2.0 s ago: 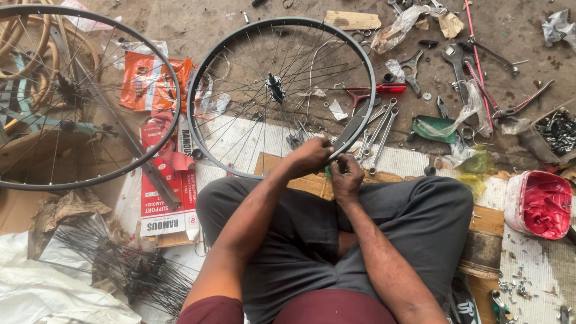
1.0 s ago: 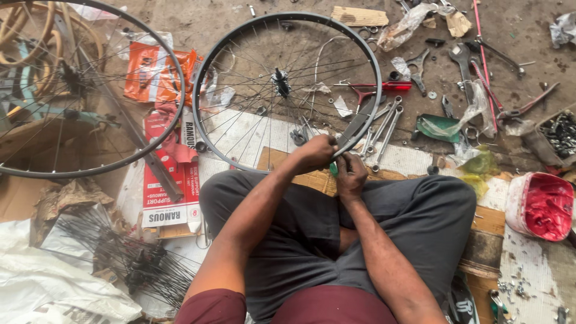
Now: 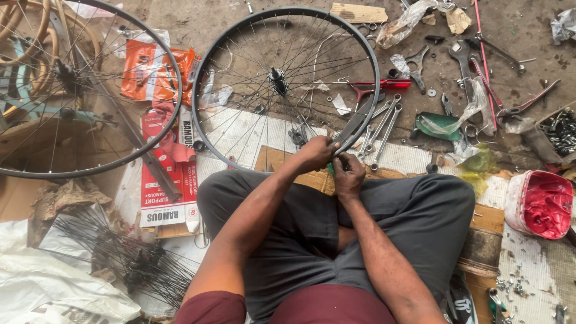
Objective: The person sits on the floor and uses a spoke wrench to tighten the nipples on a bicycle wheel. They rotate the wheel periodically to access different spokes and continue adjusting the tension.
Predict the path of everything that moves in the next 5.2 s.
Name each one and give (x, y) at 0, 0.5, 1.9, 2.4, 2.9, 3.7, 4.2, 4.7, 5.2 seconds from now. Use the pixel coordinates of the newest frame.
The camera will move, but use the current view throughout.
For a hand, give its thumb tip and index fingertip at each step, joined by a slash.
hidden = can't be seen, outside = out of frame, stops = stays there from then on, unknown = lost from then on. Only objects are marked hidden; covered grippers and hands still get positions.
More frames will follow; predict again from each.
grey-rimmed spoked bicycle wheel: (284, 89) (283, 88) (275, 95) (278, 95) (277, 93) (279, 93) (277, 101) (275, 90) (279, 88)
left hand: (338, 144)/(332, 153) (334, 147)/(335, 153) (285, 105)/(279, 104) (283, 93)/(289, 93) (289, 100)/(293, 101) (322, 145)/(317, 147) (329, 143)/(323, 142) (327, 144)/(321, 143) (329, 140)/(323, 140)
right hand: (336, 159)/(339, 156) (336, 157)/(340, 153) (370, 142)/(368, 141) (364, 143)/(364, 143) (358, 140)/(360, 138) (338, 161)/(337, 156) (331, 158)/(331, 155) stops

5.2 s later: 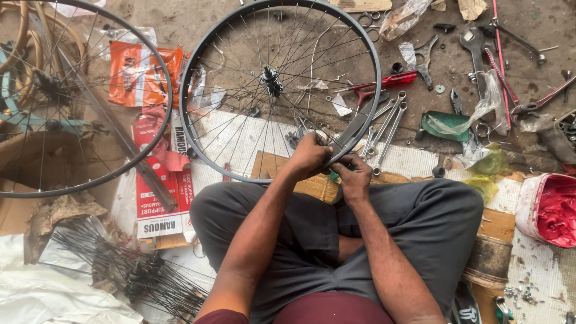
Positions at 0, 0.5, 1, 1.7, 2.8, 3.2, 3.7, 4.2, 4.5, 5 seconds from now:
grey-rimmed spoked bicycle wheel: (277, 88) (280, 92) (279, 90) (280, 94) (270, 94) (272, 109) (272, 112) (276, 111) (276, 113) (273, 107)
left hand: (333, 146)/(326, 145) (339, 155)/(339, 156) (343, 151)/(337, 158) (345, 153)/(342, 156) (311, 162)/(298, 165) (300, 171)/(295, 172) (309, 165)/(306, 166) (319, 164)/(316, 165) (309, 159)/(311, 155) (311, 168)/(307, 167)
right hand: (332, 164)/(335, 160) (340, 164)/(344, 159) (344, 162)/(347, 157) (345, 164)/(347, 161) (382, 151)/(381, 147) (374, 150)/(375, 143) (374, 143)/(370, 144) (362, 147)/(361, 146) (359, 149)/(359, 149) (356, 148)/(358, 147)

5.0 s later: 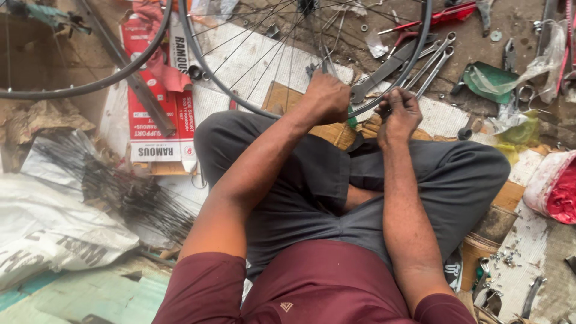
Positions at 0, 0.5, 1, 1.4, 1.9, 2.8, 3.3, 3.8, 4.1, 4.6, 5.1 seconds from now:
grey-rimmed spoked bicycle wheel: (305, 22) (308, 17) (310, 19) (306, 16) outside outside outside outside stops
left hand: (338, 108)/(333, 107) (344, 98)/(341, 101) (361, 94)/(365, 86) (372, 83)/(367, 90) (374, 89)/(369, 93) (377, 91)/(373, 97) (379, 89)/(374, 96) stops
right hand: (394, 91)/(396, 91) (400, 89)/(403, 87) (395, 92)/(396, 88) (377, 106)/(379, 100) (373, 106)/(374, 101) (372, 104)/(377, 100) (375, 101)/(384, 96) (376, 102)/(379, 97) stops

